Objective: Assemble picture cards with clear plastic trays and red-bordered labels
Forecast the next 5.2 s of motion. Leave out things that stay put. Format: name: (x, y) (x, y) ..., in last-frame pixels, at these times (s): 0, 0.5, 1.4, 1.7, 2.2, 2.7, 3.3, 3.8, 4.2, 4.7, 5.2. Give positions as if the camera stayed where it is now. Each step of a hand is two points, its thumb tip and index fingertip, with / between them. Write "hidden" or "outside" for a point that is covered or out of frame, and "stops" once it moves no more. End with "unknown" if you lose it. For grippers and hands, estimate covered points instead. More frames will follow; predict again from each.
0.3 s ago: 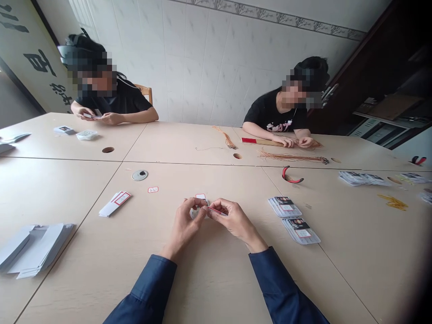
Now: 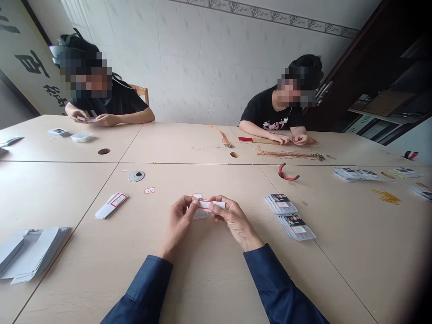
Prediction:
white label backing strip: (212, 204) (212, 199) (211, 196) (209, 195) (204, 192) (203, 203) (199, 195) (199, 196) stops
left hand: (199, 201)/(200, 206) (201, 202)/(202, 209) (205, 204)/(206, 210) (204, 204)/(205, 210) (203, 204)/(205, 207) (203, 204)/(205, 206) (201, 205)/(203, 208) (202, 207)/(204, 211) (202, 208)/(203, 214) (201, 207)/(204, 209) (201, 207)/(202, 211)

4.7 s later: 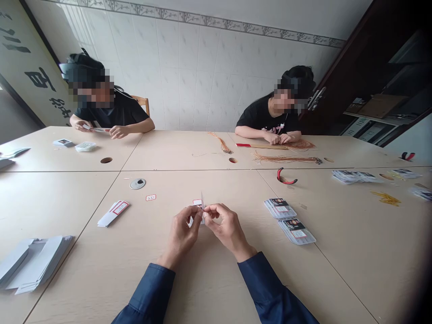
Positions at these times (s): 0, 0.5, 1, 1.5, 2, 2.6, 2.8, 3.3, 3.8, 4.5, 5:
white label backing strip: (203, 202) (201, 204) (210, 214) (211, 207) (210, 211) (203, 222) (204, 215) (204, 209) (209, 213) (204, 224) (79, 267)
red-bordered label: (203, 208) (202, 208) (204, 216) (204, 205) (204, 208) (203, 210) (198, 209) (187, 210) (178, 222) (153, 243) outside
left hand: (201, 212)/(204, 214) (201, 212)/(202, 216) (196, 212)/(196, 219) (196, 210)/(196, 210) (198, 208)/(197, 213) (204, 210)/(201, 215) (205, 211)/(197, 214) (189, 212)/(188, 216) (178, 224)/(177, 232) (150, 251)/(150, 253) outside
right hand: (207, 213)/(205, 213) (206, 212)/(204, 216) (211, 208)/(214, 191) (210, 206)/(211, 206) (208, 209)/(209, 213) (210, 208)/(205, 213) (213, 206)/(210, 211) (217, 204)/(213, 208) (218, 205)/(215, 210) (210, 213)/(207, 210) (97, 239)/(98, 245)

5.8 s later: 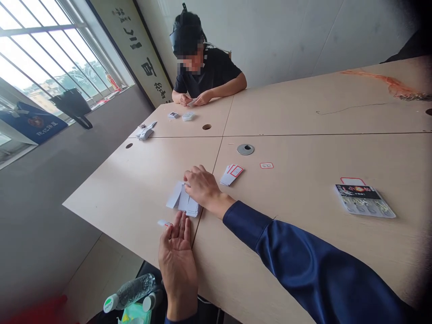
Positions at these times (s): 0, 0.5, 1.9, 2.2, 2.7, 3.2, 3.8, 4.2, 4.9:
clear plastic tray with picture card: (365, 201) (365, 201) (365, 201) (365, 201) (365, 201) (365, 201) (365, 201) (361, 194) (391, 185)
red-bordered label: (164, 223) (163, 231) (193, 228) (308, 213) outside (387, 199) (408, 181) outside outside
left hand: (171, 225)/(172, 228) (173, 230)/(173, 234) (203, 229)/(204, 236) (326, 226)/(313, 225) outside (430, 204)/(412, 208) (372, 182)/(363, 183) (372, 209)/(353, 177) (404, 194)/(361, 168)
right hand: (187, 183)/(184, 182) (195, 181)/(193, 183) (268, 190)/(257, 192) (381, 203)/(356, 205) (409, 159)/(398, 168) outside/(400, 187) (429, 180)/(407, 190) outside/(431, 186) outside/(424, 194)

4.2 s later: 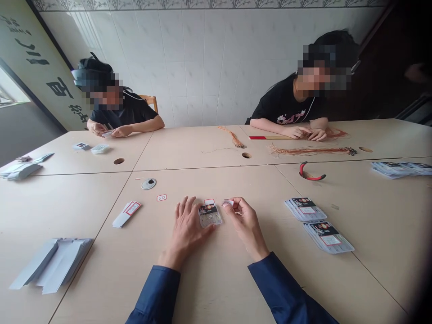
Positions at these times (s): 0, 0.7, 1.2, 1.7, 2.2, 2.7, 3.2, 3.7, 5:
red-bordered label: (229, 202) (221, 209) (215, 214) stops
left hand: (213, 224)/(205, 203) (211, 214)/(203, 198) (206, 210)/(203, 198) (202, 206)/(202, 201) (204, 208)/(208, 208) (206, 211)/(211, 208) (206, 211)/(210, 208) (206, 210)/(211, 209) (212, 214)/(212, 209)
right hand: (225, 202)/(226, 205) (219, 208)/(220, 212) (212, 213)/(215, 218) (210, 215)/(213, 220) stops

